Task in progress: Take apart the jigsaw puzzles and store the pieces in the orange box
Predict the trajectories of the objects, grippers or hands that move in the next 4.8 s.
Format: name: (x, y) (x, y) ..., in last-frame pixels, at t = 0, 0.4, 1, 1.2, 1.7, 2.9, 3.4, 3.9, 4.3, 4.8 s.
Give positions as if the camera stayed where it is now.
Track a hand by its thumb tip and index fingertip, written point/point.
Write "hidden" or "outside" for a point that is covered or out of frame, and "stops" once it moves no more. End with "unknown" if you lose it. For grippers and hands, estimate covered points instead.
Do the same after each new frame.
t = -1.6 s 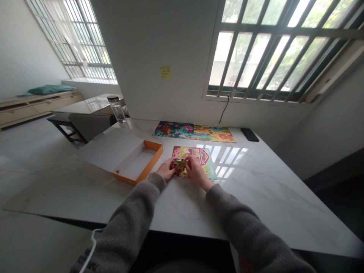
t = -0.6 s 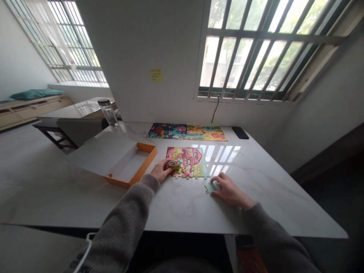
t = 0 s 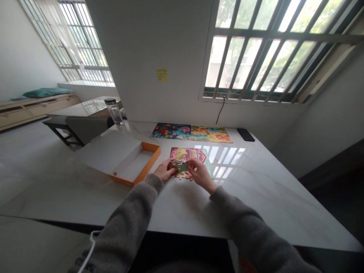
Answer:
stack of puzzle pieces: (177, 165) (176, 166) (164, 156) (164, 155) (166, 158) (168, 178) (166, 178) stops
left hand: (177, 169)/(177, 162) (177, 170)/(178, 161) (166, 157)/(162, 152) (165, 156)/(162, 152) (168, 157)/(164, 153) (169, 187)/(171, 175) (165, 187)/(167, 176) (162, 184)/(164, 175) stops
right hand: (187, 167)/(186, 165) (182, 166)/(181, 165) (167, 176)/(169, 169) (169, 172)/(169, 171) (180, 165)/(174, 166) (177, 182)/(175, 180) (181, 175)/(180, 172) (177, 176)/(179, 172) (177, 173)/(177, 172) (180, 167)/(179, 167)

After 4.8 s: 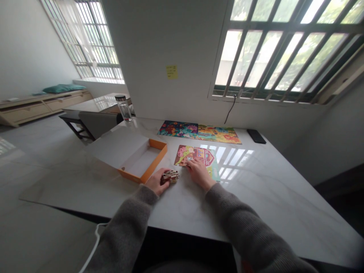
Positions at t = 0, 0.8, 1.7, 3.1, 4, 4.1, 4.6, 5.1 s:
left hand: (169, 182)/(172, 172) (170, 182)/(172, 172) (172, 182)/(172, 172) (173, 182)/(174, 173) (176, 184)/(175, 171) stops
right hand: (187, 166)/(186, 166) (187, 172)/(184, 171) (181, 179)/(179, 177) (194, 183)/(190, 171) (179, 183)/(173, 181) (186, 180)/(180, 177) (205, 180)/(203, 176) (210, 169)/(206, 169)

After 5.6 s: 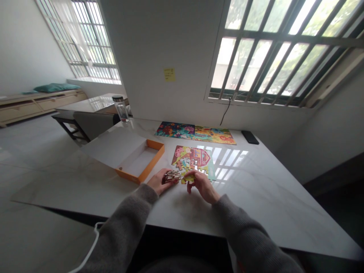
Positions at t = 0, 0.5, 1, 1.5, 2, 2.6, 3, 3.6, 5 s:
right hand: (193, 175)/(185, 178) (177, 179)/(176, 179) (178, 182)/(176, 177) (210, 174)/(207, 171) (208, 177)/(205, 175) (204, 167)/(208, 169) (180, 183)/(184, 179) (177, 182)/(171, 181) (181, 169)/(180, 162)

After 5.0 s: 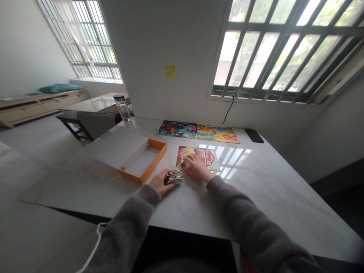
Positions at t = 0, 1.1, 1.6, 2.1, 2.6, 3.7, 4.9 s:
right hand: (184, 169)/(183, 162) (188, 159)/(179, 158) (184, 184)/(173, 183) (196, 175)/(194, 177) (189, 180)/(186, 174) (196, 171)/(191, 166) (195, 178)/(200, 171)

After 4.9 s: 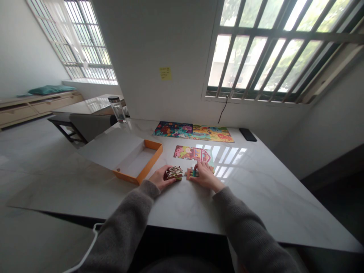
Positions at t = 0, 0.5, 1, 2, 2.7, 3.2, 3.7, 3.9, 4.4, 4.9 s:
right hand: (191, 177)/(195, 170) (184, 174)/(184, 173) (183, 175)/(180, 170) (195, 168)/(193, 165) (183, 177)/(183, 176) (184, 177)/(183, 166) (200, 170)/(199, 163) (201, 165)/(198, 160) (209, 155)/(208, 154) (198, 168)/(194, 169)

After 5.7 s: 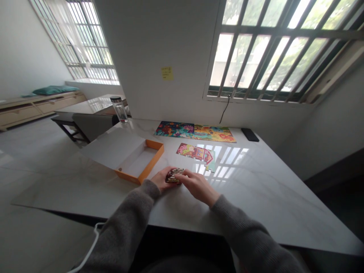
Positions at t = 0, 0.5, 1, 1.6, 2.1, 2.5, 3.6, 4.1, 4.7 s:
stack of puzzle pieces: (175, 176) (173, 178) (181, 176) (189, 170) (189, 170) (190, 169) (191, 170) (196, 172) (197, 172)
left hand: (178, 185)/(178, 170) (173, 187)/(177, 171) (180, 186)/(181, 172) (187, 179)/(189, 166) (189, 178)/(189, 165) (190, 178)/(190, 165) (189, 179)/(190, 164) (182, 158)/(185, 150) (185, 160)/(186, 155)
right hand: (184, 182)/(174, 178) (181, 182)/(173, 172) (204, 170)/(202, 163) (209, 166)/(208, 165) (214, 157)/(213, 156) (206, 161)/(210, 167) (194, 177)/(193, 159) (198, 179)/(194, 163) (199, 181)/(194, 165)

